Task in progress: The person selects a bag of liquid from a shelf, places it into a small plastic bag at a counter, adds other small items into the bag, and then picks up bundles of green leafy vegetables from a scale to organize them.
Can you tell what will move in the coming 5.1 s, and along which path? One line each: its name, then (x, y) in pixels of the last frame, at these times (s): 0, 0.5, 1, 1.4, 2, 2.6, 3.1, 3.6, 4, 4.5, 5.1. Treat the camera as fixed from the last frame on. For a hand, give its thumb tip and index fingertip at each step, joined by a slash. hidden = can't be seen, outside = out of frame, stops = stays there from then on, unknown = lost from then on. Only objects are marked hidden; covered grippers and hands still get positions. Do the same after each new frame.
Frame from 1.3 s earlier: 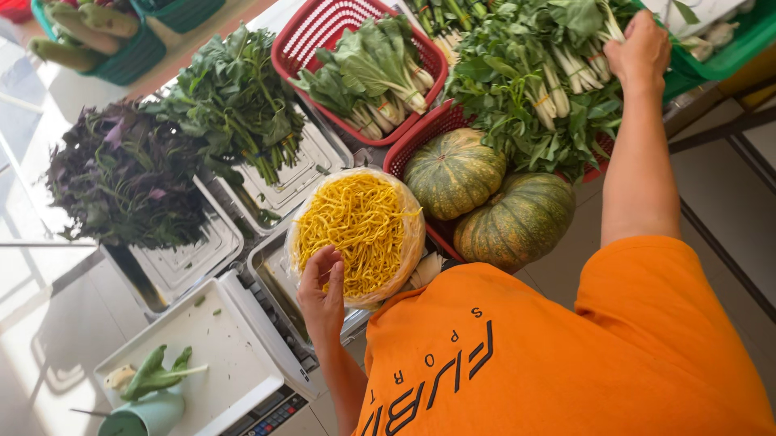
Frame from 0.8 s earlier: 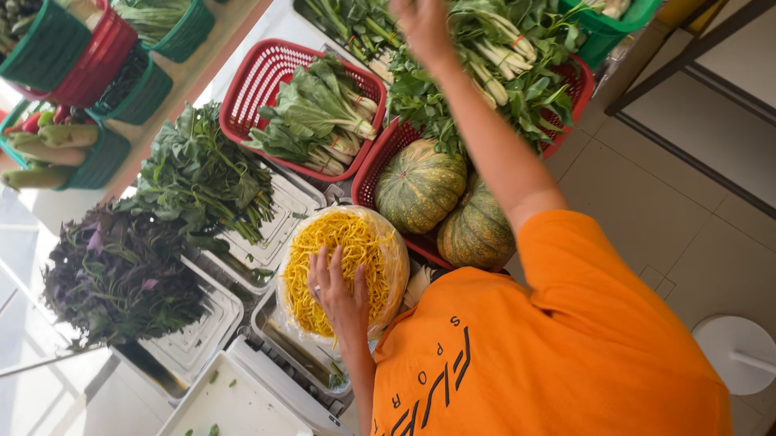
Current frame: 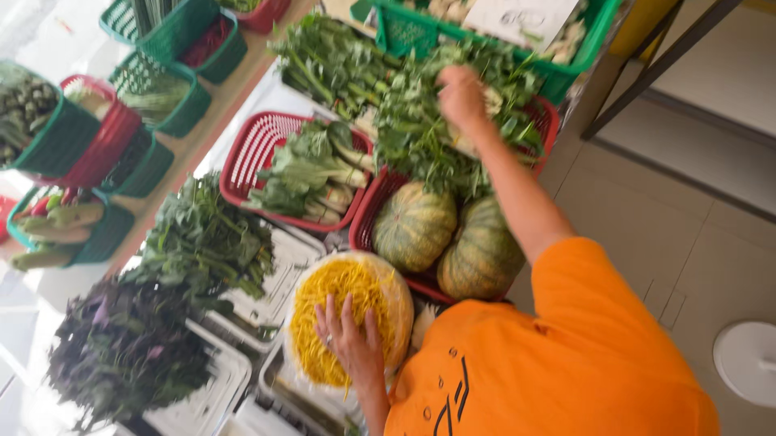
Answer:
bok choy bundle: (490, 90) (471, 85) (382, 143) (296, 199) stops
bok choy bundle: (456, 96) (456, 96) (456, 96) (456, 96) (456, 96) (447, 63) (310, 167) (319, 162) stops
bok choy bundle: (463, 122) (463, 122) (463, 122) (463, 122) (463, 122) (463, 122) (463, 122) (460, 118) (458, 115) (451, 90) (379, 134)
left hand: (367, 311)/(348, 297) (356, 319)/(340, 307) (355, 320)/(339, 310) (355, 325)/(337, 316) (356, 321)/(339, 311) (356, 324)/(333, 316) (360, 319)/(330, 310) stops
right hand: (448, 90)/(442, 87) (479, 91)/(494, 78) unknown

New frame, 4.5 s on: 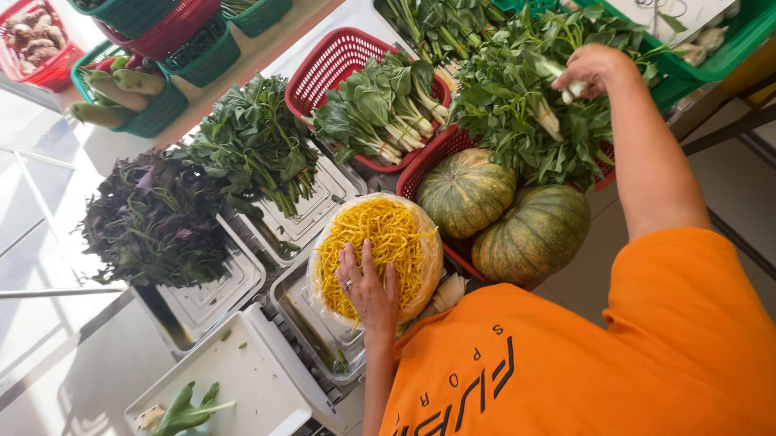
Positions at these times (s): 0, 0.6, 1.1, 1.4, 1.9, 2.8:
bok choy bundle: (552, 70) (464, 93) (387, 113) (383, 120) stops
bok choy bundle: (543, 114) (543, 114) (543, 114) (541, 101) (538, 80) (401, 51)

